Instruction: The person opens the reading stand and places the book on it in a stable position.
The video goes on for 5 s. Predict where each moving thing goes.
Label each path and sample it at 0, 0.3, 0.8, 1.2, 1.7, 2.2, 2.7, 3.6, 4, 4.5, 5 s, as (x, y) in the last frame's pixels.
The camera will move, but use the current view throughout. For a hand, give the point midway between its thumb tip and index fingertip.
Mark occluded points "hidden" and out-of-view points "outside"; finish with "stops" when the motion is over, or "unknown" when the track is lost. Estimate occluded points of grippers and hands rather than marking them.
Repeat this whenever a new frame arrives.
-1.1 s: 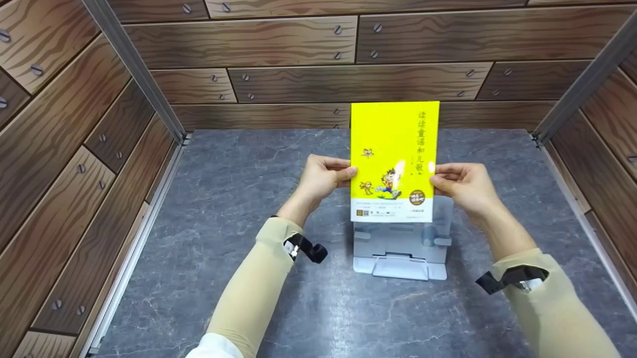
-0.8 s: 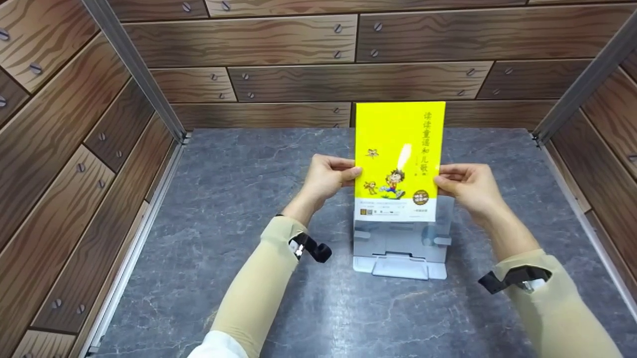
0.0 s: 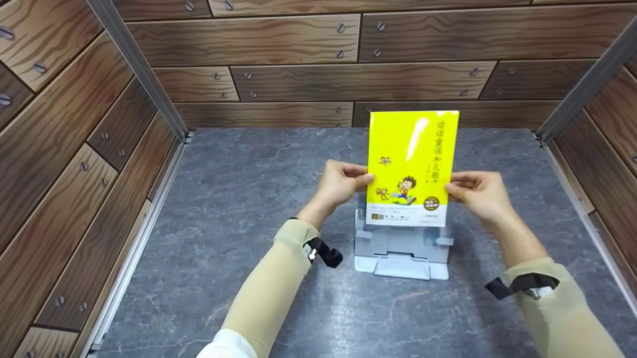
yellow children's book: (410, 170) (410, 173) (411, 176) (411, 180) (411, 185) (411, 189) (410, 193) (409, 200) (410, 203) (409, 206) (409, 209)
left hand: (381, 179) (381, 182) (382, 185) (382, 188) (382, 192) (381, 196) (381, 200) (381, 205) (381, 208) (381, 210) (381, 215)
right hand: (451, 186) (451, 189) (451, 192) (450, 196) (452, 201) (451, 205) (450, 208) (450, 214) (450, 217) (450, 219) (450, 223)

